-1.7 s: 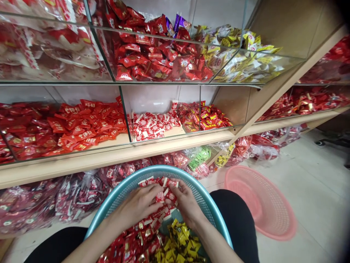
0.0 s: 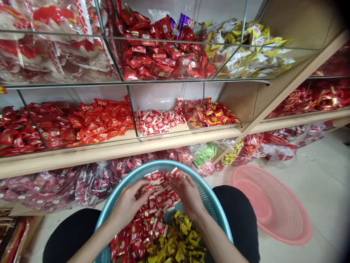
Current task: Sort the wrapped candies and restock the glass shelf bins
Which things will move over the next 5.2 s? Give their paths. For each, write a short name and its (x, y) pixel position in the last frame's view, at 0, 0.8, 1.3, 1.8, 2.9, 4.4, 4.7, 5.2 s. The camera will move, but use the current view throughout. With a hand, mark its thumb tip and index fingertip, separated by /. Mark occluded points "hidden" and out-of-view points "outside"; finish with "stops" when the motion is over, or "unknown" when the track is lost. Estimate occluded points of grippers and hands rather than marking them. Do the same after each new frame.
bunch of red-and-white wrapped candies: (161, 191) (161, 195) (162, 197) (160, 199) (159, 198) (159, 193) (162, 200) (162, 200)
bunch of yellow wrapped candies: (179, 240) (179, 240) (179, 240) (179, 240) (179, 240) (179, 240) (179, 254) outside
left hand: (151, 192)/(153, 185) (148, 213)/(156, 209) (150, 210)/(157, 202) (145, 211)/(147, 208) (149, 218)/(152, 212) (177, 203)/(177, 205) unknown
right hand: (178, 174)/(179, 174) (181, 175)/(180, 177) (180, 176)/(180, 179) (172, 183)/(171, 183) (177, 196)/(177, 201) (179, 187)/(182, 195) (181, 182)/(184, 192) (181, 182)/(184, 191)

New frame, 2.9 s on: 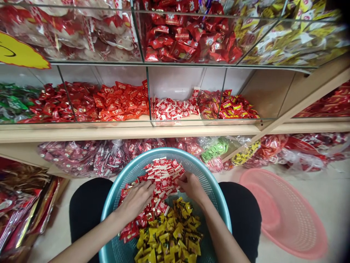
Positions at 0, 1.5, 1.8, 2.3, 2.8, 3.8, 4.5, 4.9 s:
bunch of yellow wrapped candies: (170, 233) (170, 233) (172, 238) (174, 245) (172, 248) (177, 239) (174, 253) (171, 253)
left hand: (153, 194)/(156, 190) (180, 186)/(180, 188) unknown
right hand: (180, 181)/(180, 185) (184, 174)/(185, 181) (187, 169)/(188, 178) (187, 169)/(188, 177) (185, 170)/(186, 178) (185, 171)/(184, 178) stops

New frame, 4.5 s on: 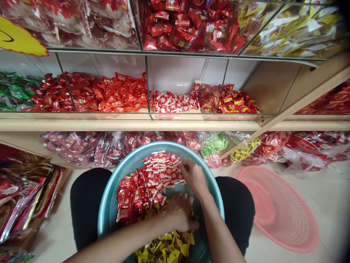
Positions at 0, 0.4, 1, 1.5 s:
bunch of yellow wrapped candies: (167, 237) (165, 238) (163, 239) (160, 246)
left hand: (197, 226)/(192, 203) (197, 235)/(196, 214) (191, 222)/(190, 227) (178, 253)/(181, 250)
right hand: (181, 164)/(180, 170) (180, 165)/(180, 171) (178, 168)/(179, 175) (179, 207)/(180, 212)

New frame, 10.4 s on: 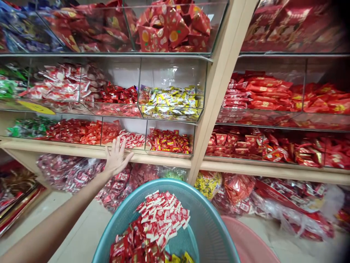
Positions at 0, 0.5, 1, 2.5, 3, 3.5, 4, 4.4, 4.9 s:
teal plastic basket: hidden hidden (144, 224) (148, 215) (153, 215) (148, 208) (145, 197) (144, 194) (144, 194)
bunch of red-and-white wrapped candies: hidden hidden (131, 206) (129, 207) (135, 202) (137, 199) (130, 191) (127, 189) (127, 189)
bunch of yellow wrapped candies: hidden hidden (166, 236) (170, 221) (174, 219) (168, 210) (160, 199) stops
left hand: (133, 153)/(125, 139) (132, 186)/(136, 178) (117, 193)/(122, 188) (110, 209)/(112, 198) (119, 203)/(116, 190) (139, 188)/(143, 178) (122, 188)/(125, 179) (133, 155)/(136, 144) (131, 165)/(131, 154)

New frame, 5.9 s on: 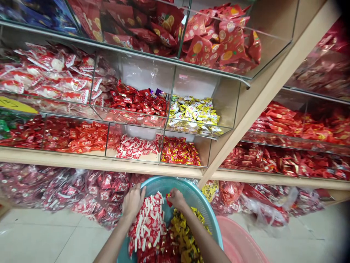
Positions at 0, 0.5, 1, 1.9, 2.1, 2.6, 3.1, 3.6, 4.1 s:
teal plastic basket: (171, 230) (171, 231) (171, 231) (173, 224) (172, 222) (172, 221) (172, 220) (171, 226) (171, 231)
bunch of yellow wrapped candies: (188, 234) (188, 232) (187, 233) (190, 225) (188, 222) (188, 221) (188, 221) (189, 225) (191, 234)
red-and-yellow wrapped candy: hidden hidden hidden hidden hidden hidden hidden (175, 145) (171, 189)
right hand: (170, 199)/(169, 195) (169, 199)/(168, 197) (173, 198)/(173, 196) (188, 154)/(183, 152) (188, 153)/(182, 151) (187, 155)/(183, 154) (180, 154)/(180, 149) (176, 152)/(176, 149) (168, 193)/(172, 192)

